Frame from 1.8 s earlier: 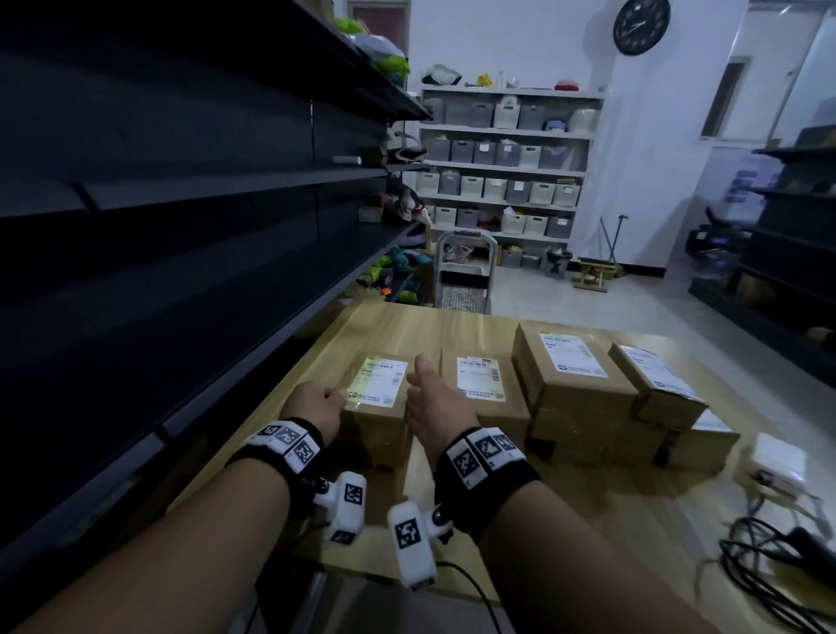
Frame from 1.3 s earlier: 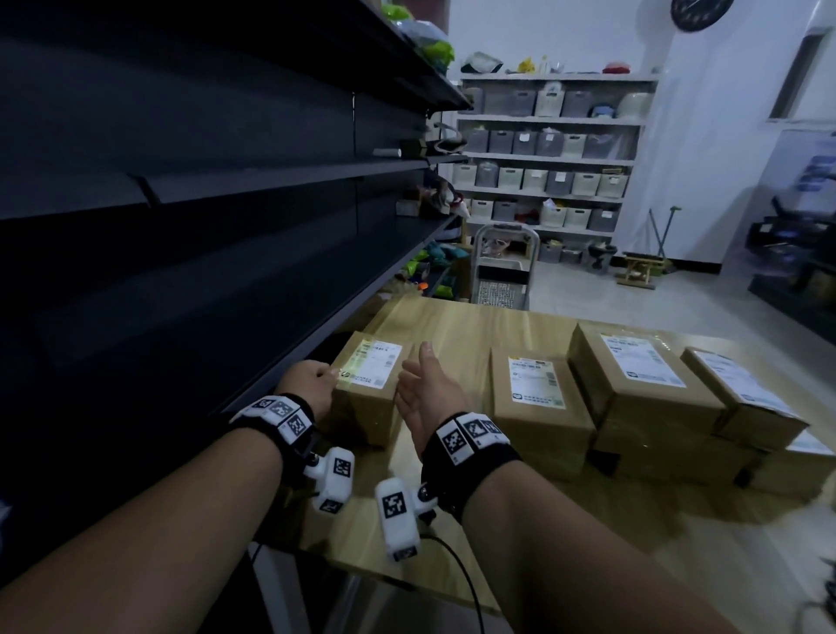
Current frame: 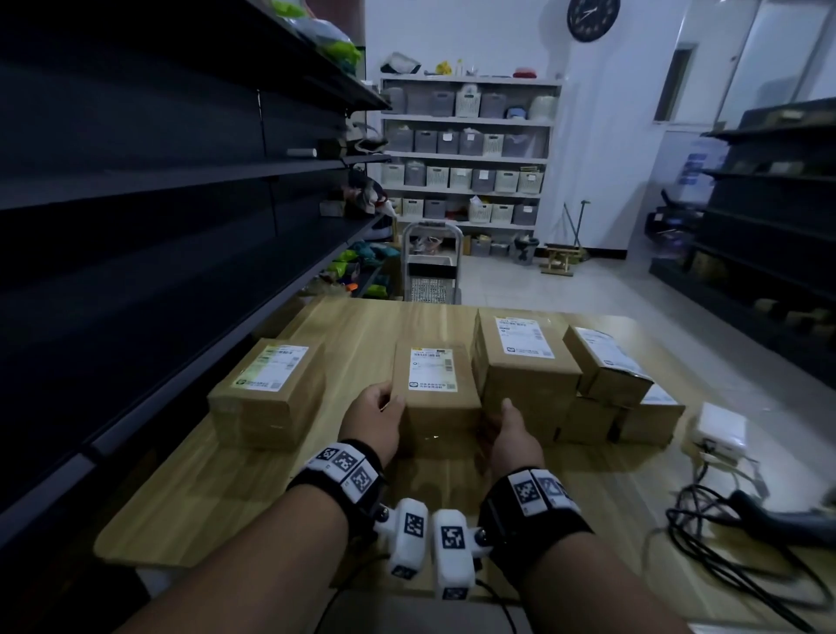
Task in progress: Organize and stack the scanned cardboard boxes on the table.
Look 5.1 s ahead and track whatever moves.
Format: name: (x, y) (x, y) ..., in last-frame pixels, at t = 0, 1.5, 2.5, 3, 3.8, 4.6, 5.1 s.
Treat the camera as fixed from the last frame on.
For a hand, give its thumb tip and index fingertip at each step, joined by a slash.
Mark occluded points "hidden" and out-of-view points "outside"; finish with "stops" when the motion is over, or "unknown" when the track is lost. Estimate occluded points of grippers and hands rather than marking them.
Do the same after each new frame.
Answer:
medium cardboard box with white label: (435, 390) (341, 393) (341, 406) stops
large cardboard box: (525, 359) (525, 359) (525, 359) (514, 362) (292, 317) (251, 336) (254, 334)
left hand: (398, 391)/(397, 380) (266, 393)/(269, 383) (454, 351)/(440, 355) (477, 366)/(477, 370) (225, 276)/(262, 299) (175, 316)/(205, 331) (206, 302)/(198, 300)
right hand: (509, 400)/(483, 426) (355, 388)/(390, 370) (573, 335)/(562, 344) (562, 359)/(550, 378) (337, 311)/(326, 327) (290, 331)/(277, 348) (363, 334)/(355, 341)

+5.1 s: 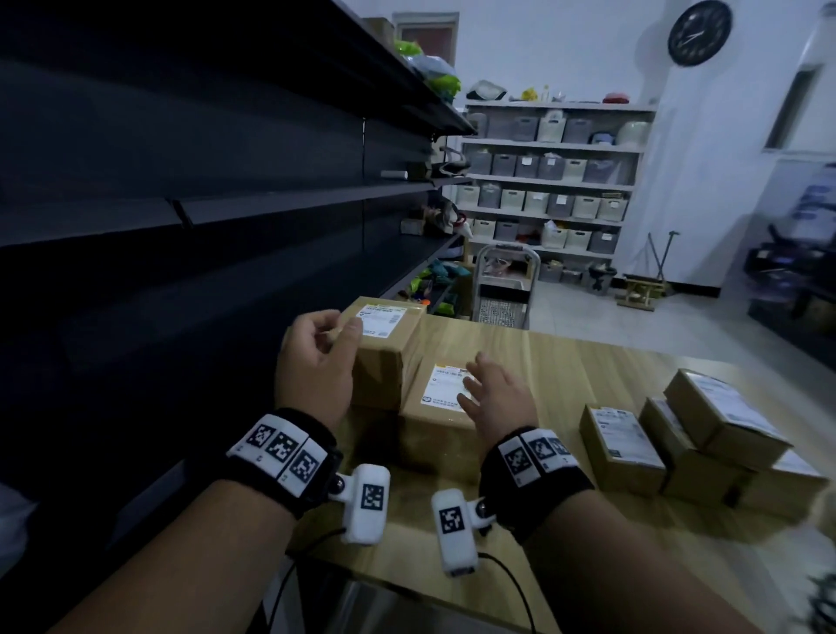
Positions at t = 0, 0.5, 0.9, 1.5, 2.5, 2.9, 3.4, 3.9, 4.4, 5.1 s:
small flat cardboard box: (620, 448) (620, 448) (620, 448) (615, 415) (466, 383) (436, 373) (437, 387) stops
small cardboard box with full white label: (725, 417) (725, 417) (725, 417) (725, 417) (725, 417) (725, 417) (725, 417) (718, 404) (714, 411) (512, 327)
left hand: (354, 315)/(341, 312) (538, 393)/(541, 411) (613, 411)/(603, 446) (618, 388)/(613, 418) (396, 294)/(404, 321) (394, 324)/(384, 347) (436, 298)/(435, 311) (636, 387)/(620, 406) (748, 385)/(731, 405) (532, 291)/(508, 328)
right hand: (476, 357)/(467, 362) (643, 416)/(626, 421) (696, 441)/(669, 455) (665, 428)/(635, 439) (477, 394)/(485, 371) (448, 392)/(456, 361) (505, 387)/(523, 355) (730, 411)/(747, 412) (765, 430)/(743, 440) (545, 352)/(536, 341)

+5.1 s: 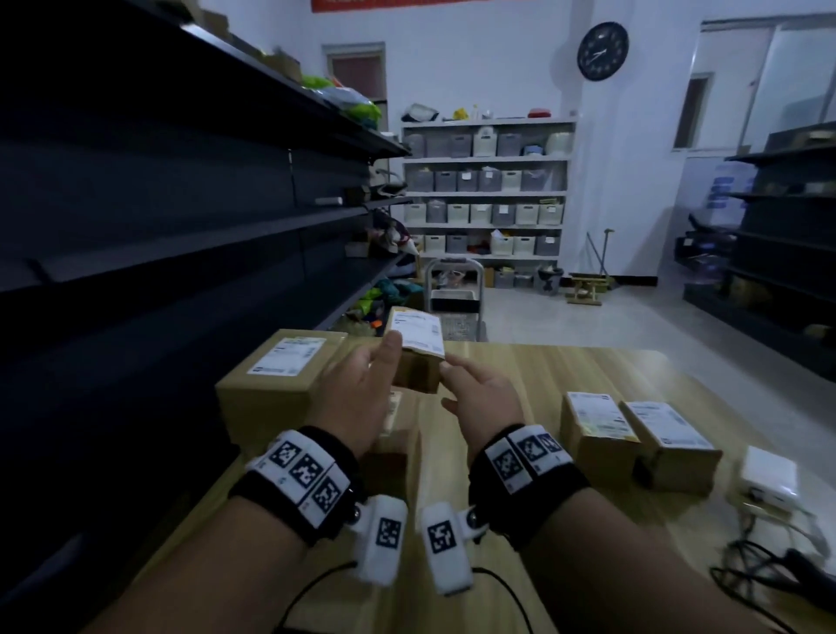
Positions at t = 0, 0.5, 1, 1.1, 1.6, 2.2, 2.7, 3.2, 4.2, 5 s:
small cardboard box with full white label: (414, 346) (359, 367) stops
small cardboard box with glossy taped label: (598, 434) (598, 434) (598, 434) (598, 434) (598, 434) (598, 434) (602, 431) (572, 443) (439, 459) (440, 463)
left hand: (395, 316)/(402, 350) (301, 345)/(300, 360) (321, 342)/(324, 353) (326, 345)/(328, 350) (434, 382)/(441, 399) (558, 408)/(540, 423) (581, 414)/(593, 433) (542, 421)/(558, 440) (411, 457)/(435, 471) (468, 453)/(486, 470)
right hand: (442, 368)/(435, 358) (379, 385)/(389, 365) (392, 381)/(402, 363) (397, 381)/(406, 366) (509, 391)/(503, 386) (660, 436)/(643, 445) (643, 427)/(629, 431) (604, 438)/(593, 452) (464, 463)/(459, 459) (555, 420)/(546, 421)

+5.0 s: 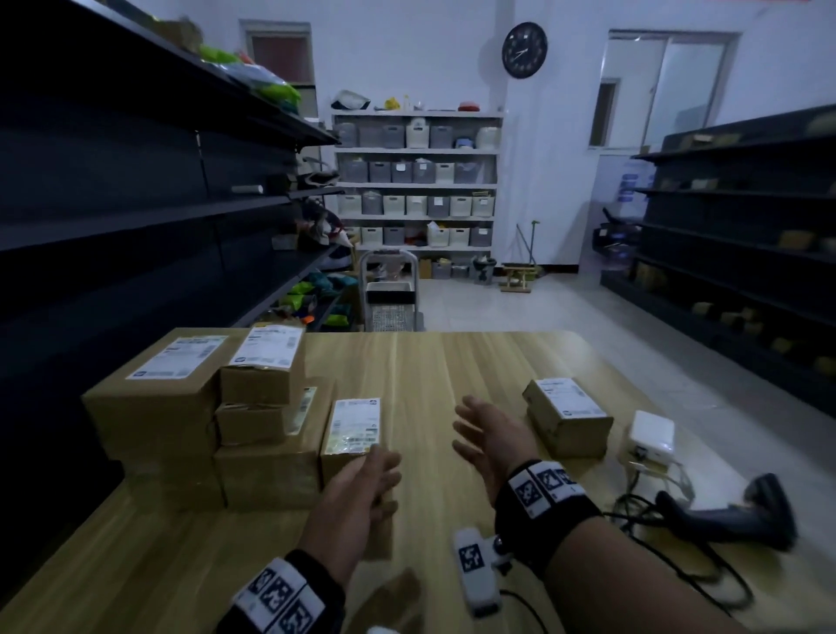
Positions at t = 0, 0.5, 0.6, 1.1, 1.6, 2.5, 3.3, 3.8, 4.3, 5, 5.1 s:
small wide cardboard box: (568, 414) (568, 414) (568, 414) (530, 392) (369, 383) (351, 397) stops
black corded barcode scanner: (738, 522) (738, 522) (738, 522) (738, 522) (738, 522) (738, 522) (738, 522) (763, 511) (727, 459) (523, 417) (516, 417)
left hand: (377, 444)/(399, 459) (503, 383)/(502, 417) (522, 379)/(542, 416) (513, 357)/(534, 395) (323, 344)/(358, 376) (344, 383)/(365, 398) (624, 427)/(615, 442) (709, 527)/(682, 503) (690, 515)/(682, 497) (529, 456)/(518, 455) (519, 461)/(510, 455)
right hand: (466, 402)/(460, 404) (602, 368)/(602, 383) (604, 374)/(606, 401) (572, 380)/(563, 396) (404, 375)/(392, 388) (453, 384)/(442, 390) (803, 476)/(778, 483) (780, 507)/(758, 511) (739, 478)/(716, 473) (544, 384)/(519, 422) (539, 383)/(515, 423)

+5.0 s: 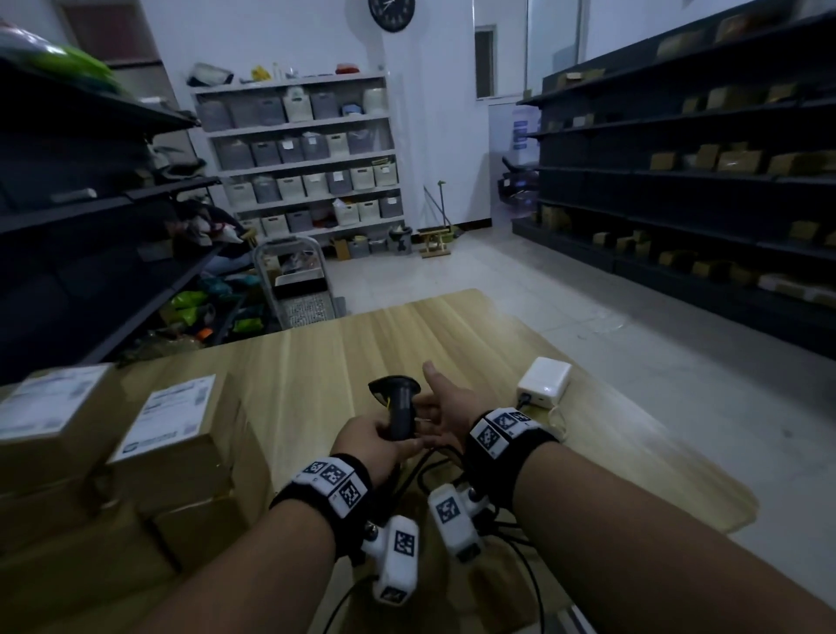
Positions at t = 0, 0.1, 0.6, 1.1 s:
left hand: (420, 441)/(409, 442) (412, 449)/(403, 444) (411, 460)/(388, 452) (401, 454)/(370, 439)
right hand: (420, 360)/(405, 406) (415, 360)/(402, 409) (409, 376)/(405, 415) (434, 357)/(430, 389)

